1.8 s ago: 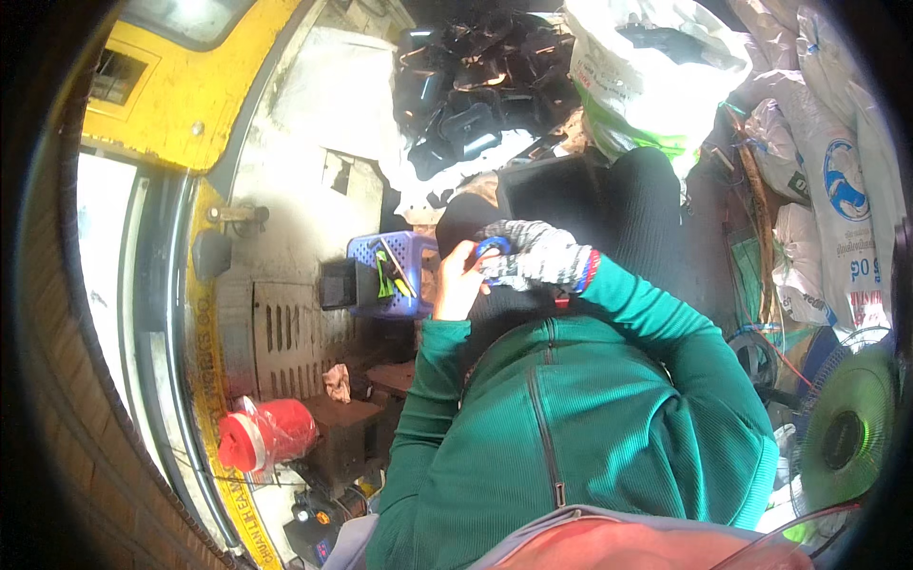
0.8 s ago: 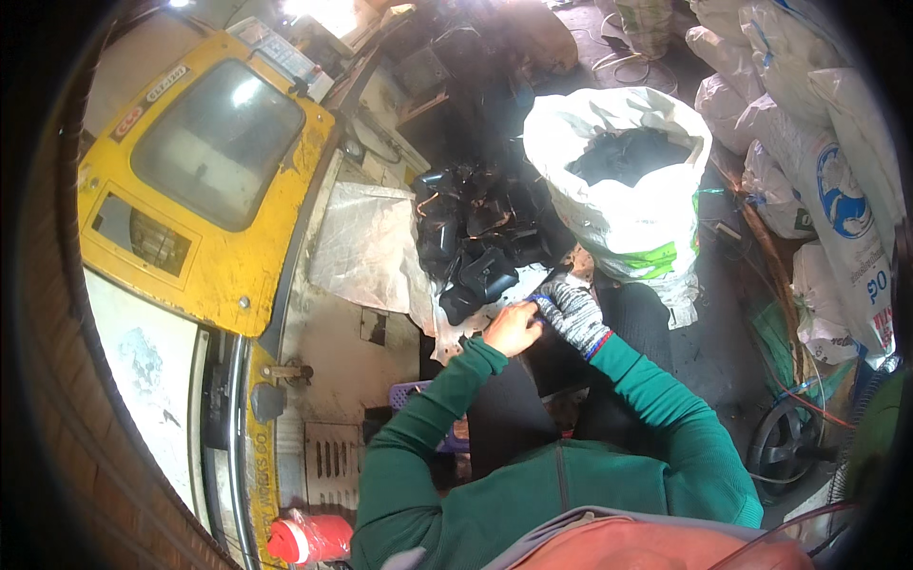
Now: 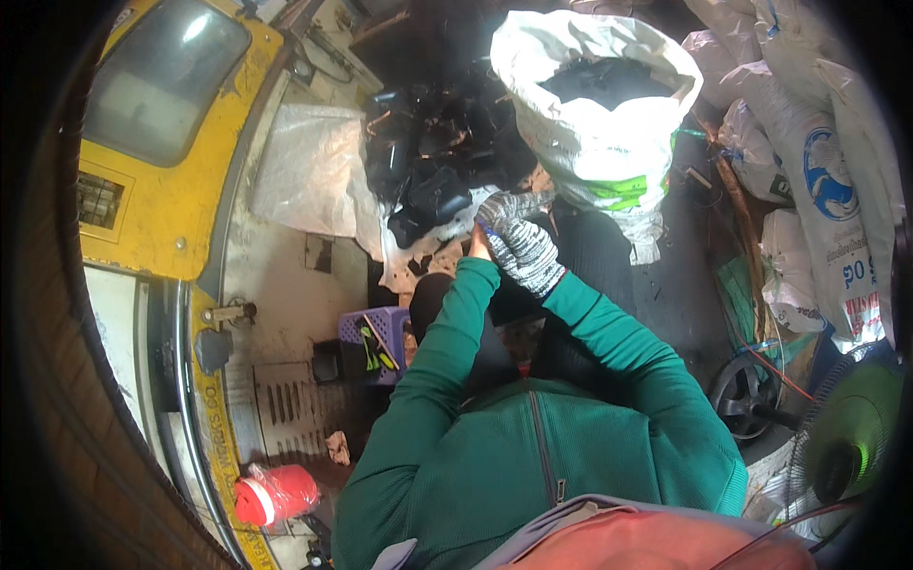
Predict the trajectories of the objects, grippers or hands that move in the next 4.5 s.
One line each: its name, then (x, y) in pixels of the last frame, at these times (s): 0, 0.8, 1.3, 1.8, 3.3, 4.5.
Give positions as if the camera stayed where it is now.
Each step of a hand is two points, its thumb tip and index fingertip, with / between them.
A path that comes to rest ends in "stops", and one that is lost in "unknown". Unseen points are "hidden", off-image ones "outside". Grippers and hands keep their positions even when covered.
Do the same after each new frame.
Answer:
black plastic horn-shaped part: hidden hidden hidden hidden (396, 175) (488, 215)
left hand: (500, 206)/(516, 199) (505, 219)/(516, 218) (510, 212)/(505, 209) (517, 260)/(509, 244) (402, 211)/(389, 199) (446, 272)/(430, 248)
right hand: (492, 240)/(488, 218) (484, 247)/(484, 231) (494, 237)/(496, 215) (473, 273)/(476, 265) (537, 231)/(540, 234) (566, 220)/(544, 216)

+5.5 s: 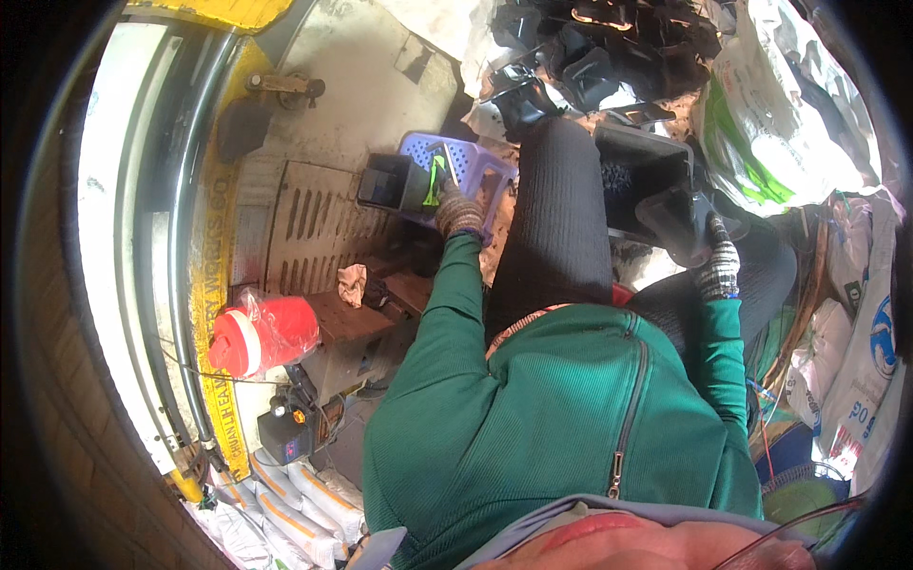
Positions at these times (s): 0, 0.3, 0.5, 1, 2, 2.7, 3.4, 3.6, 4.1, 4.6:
L-shaped metal hex key: (449, 168) (435, 138) (486, 62) (650, 172) (583, 115) (622, 119) (657, 167) (656, 134) (640, 128) (638, 163)
black plastic horn-shaped part: (678, 222) (674, 211) (676, 213) (673, 200) (666, 170) (668, 164) (664, 155) (668, 158) (655, 157) (648, 147)
left hand: (469, 196)/(453, 188) (441, 162)/(444, 167) (506, 126)/(520, 116) (623, 201)/(621, 190) (585, 134)/(578, 139) (611, 145)/(603, 148) (629, 190)/(626, 183) (630, 165)/(626, 163) (616, 174)/(615, 169) (607, 188)/(603, 190)
right hand: (714, 218)/(705, 212) (702, 206)/(691, 209) (691, 200)/(681, 203) (668, 194)/(665, 203) (679, 176)/(670, 187) (655, 181)/(679, 159) (647, 172)/(675, 155) (650, 176)/(678, 159) (644, 178)/(671, 154) (637, 177)/(657, 148)

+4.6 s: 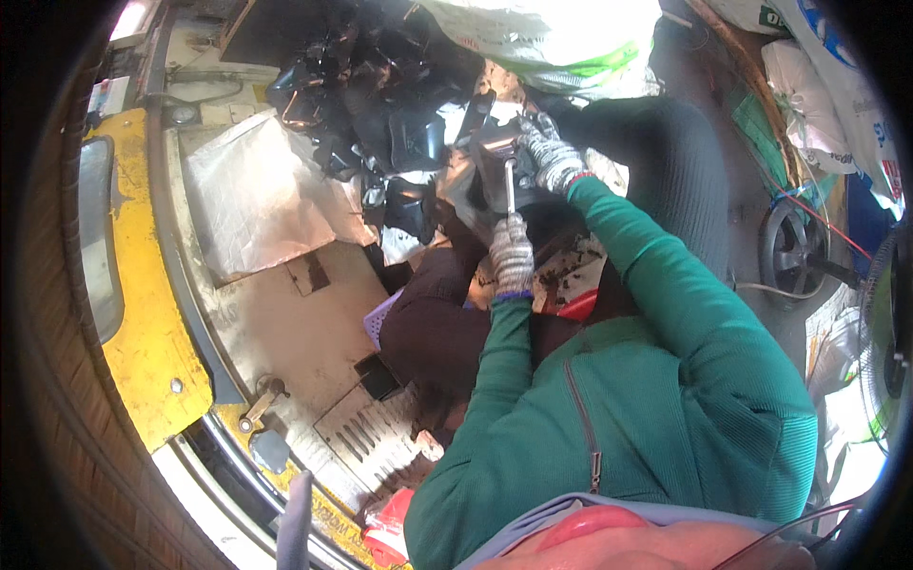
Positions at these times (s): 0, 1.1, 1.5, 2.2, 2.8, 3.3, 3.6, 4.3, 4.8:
L-shaped metal hex key: (509, 182) (504, 174) (513, 170) (345, 183) (329, 239) (338, 206) (412, 158) (473, 179) (459, 202)
black plastic horn-shaped part: (504, 160) (505, 157) (510, 159) (517, 198) (513, 202) (508, 206) (505, 209) hidden hidden
black plastic horn-shaped part: hidden hidden hidden hidden (470, 131) (459, 93) (533, 139) (545, 182) (521, 165)
left hand: (513, 221)/(513, 223) (508, 212)/(510, 216) (513, 204)/(516, 212) (406, 231)/(378, 212) (356, 266)/(370, 248) (370, 234)/(392, 221) (455, 212)/(439, 197) (493, 220)/(484, 209) (472, 232)/(483, 230)
right hand: (526, 183)/(516, 139) (525, 174)/(526, 124) (524, 173)/(524, 127) (537, 206)/(521, 170) (482, 135)/(481, 128) (478, 98)/(476, 88) (540, 124)/(545, 128) (555, 172)/(564, 177) (530, 145)/(545, 148)

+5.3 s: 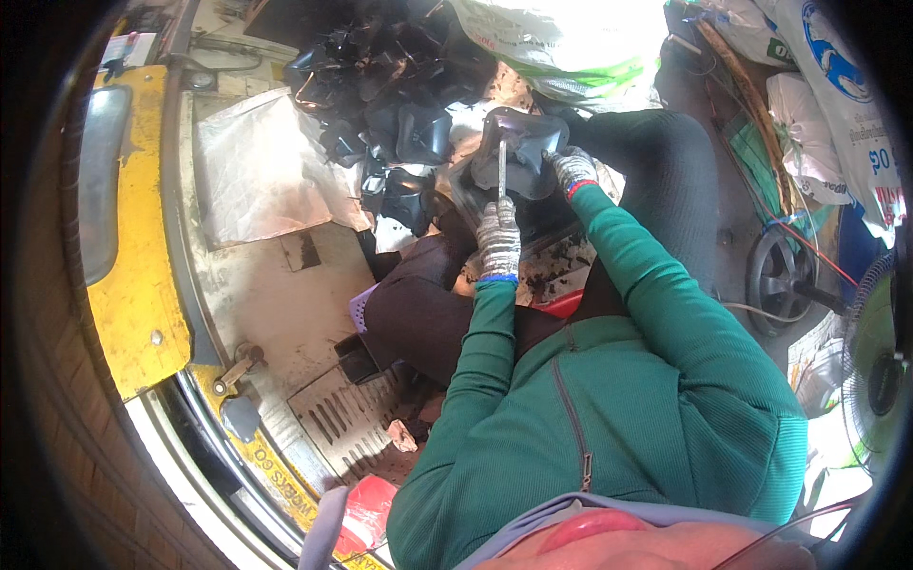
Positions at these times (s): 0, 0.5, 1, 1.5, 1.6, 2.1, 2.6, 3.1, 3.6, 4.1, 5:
L-shaped metal hex key: (502, 168) (506, 169) (501, 155) (476, 174) (505, 172) (485, 156) (499, 173) (484, 158) (501, 177) (486, 164) (486, 161)
black plastic horn-shaped part: (519, 154) (509, 149) (510, 150) (501, 153) (504, 151) (511, 149) (498, 157) (507, 151) (496, 159) (507, 150) (498, 149)
left hand: (503, 200)/(506, 209) (506, 202)/(508, 213) (511, 209)/(503, 206) (489, 213)/(485, 207) (502, 209)/(499, 202) (500, 199)/(502, 205) (491, 209)/(488, 212) (489, 201)/(493, 197) (496, 208)/(493, 208) (494, 197)/(504, 198) (488, 190)/(480, 196)
right hand: (539, 157)/(564, 151) (517, 168)/(526, 125) (518, 172)/(529, 125) (512, 173)/(523, 121) (516, 168)/(529, 116) (524, 166)/(536, 117) (513, 167)/(519, 121) (520, 172)/(526, 116) (514, 180)/(516, 124) (520, 167)/(532, 119) (515, 165)/(525, 116)

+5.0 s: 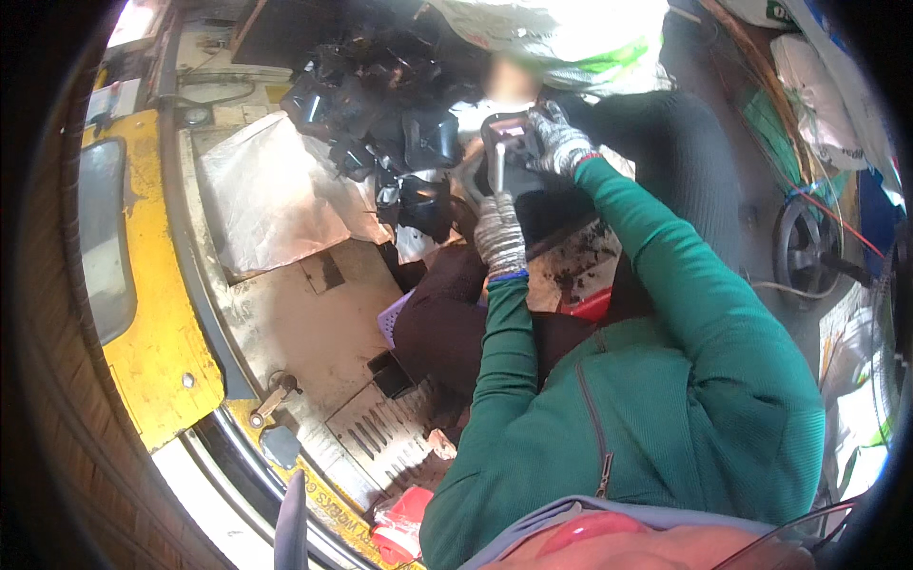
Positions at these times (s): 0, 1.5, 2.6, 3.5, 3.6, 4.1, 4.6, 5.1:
L-shaped metal hex key: (499, 165) (502, 170) (502, 166) (496, 159) (504, 164) (488, 157) (427, 178) (433, 349)
black plastic horn-shaped part: (511, 151) (506, 156) (515, 150) (520, 152) (518, 151) (517, 154) (503, 159) (536, 185)
left hand: (506, 196)/(499, 202) (507, 196)/(498, 202) (512, 189)/(515, 197) (494, 192)/(483, 179) (498, 192)/(487, 188) (487, 183)/(470, 188) (449, 209)/(445, 202) (292, 405)/(315, 392)
right hand: (530, 166)/(533, 114) (528, 168)/(522, 114) (529, 164)/(532, 118) (535, 167)/(522, 121) (532, 168)/(517, 125) (533, 165)/(518, 124) (520, 175)/(516, 126) (528, 203)/(514, 164)

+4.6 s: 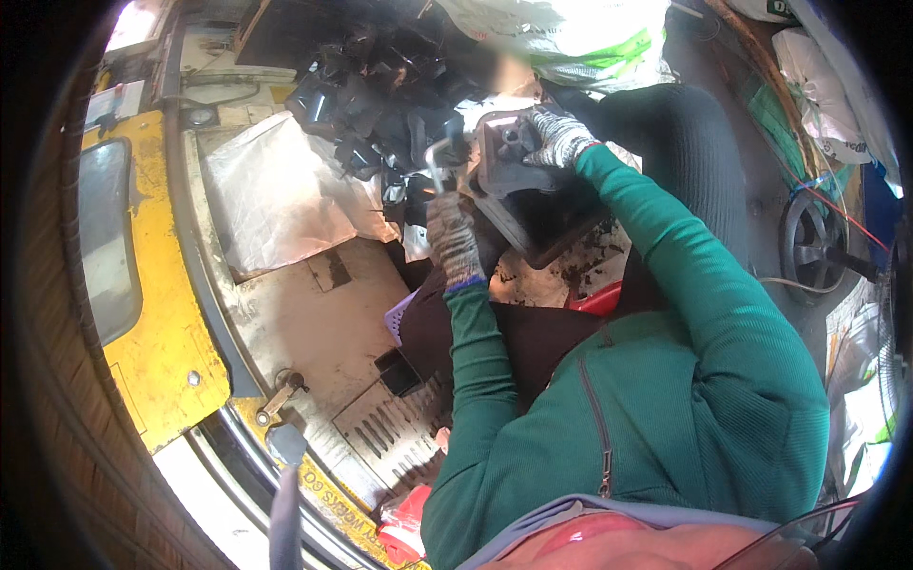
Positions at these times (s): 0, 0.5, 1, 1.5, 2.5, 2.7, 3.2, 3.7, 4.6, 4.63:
L-shaped metal hex key: (434, 168) (441, 334) (460, 189) (539, 234) (550, 234) (552, 234) hidden hidden hidden hidden
black plastic horn-shaped part: (511, 150) (544, 173) (566, 201) (563, 198) (572, 195) (567, 197) (567, 201) (579, 208) (571, 206) (569, 203)
left hand: (456, 199)/(452, 193) (295, 392)/(319, 378) (465, 224)/(447, 181) (397, 217)/(443, 174) (504, 195)/(513, 161) (474, 200)/(476, 156) (538, 206)/(492, 156) (562, 189)/(553, 159) (552, 198)/(532, 155) (530, 193)/(518, 148)
right hand: (528, 165)/(524, 117) (537, 191)/(522, 153) (542, 242)/(528, 200) (548, 237)/(533, 197) (547, 234)/(535, 200) (543, 231)/(530, 198) (543, 218)/(531, 186) (540, 216)/(528, 186) (542, 207)/(529, 181) (543, 204)/(530, 177)

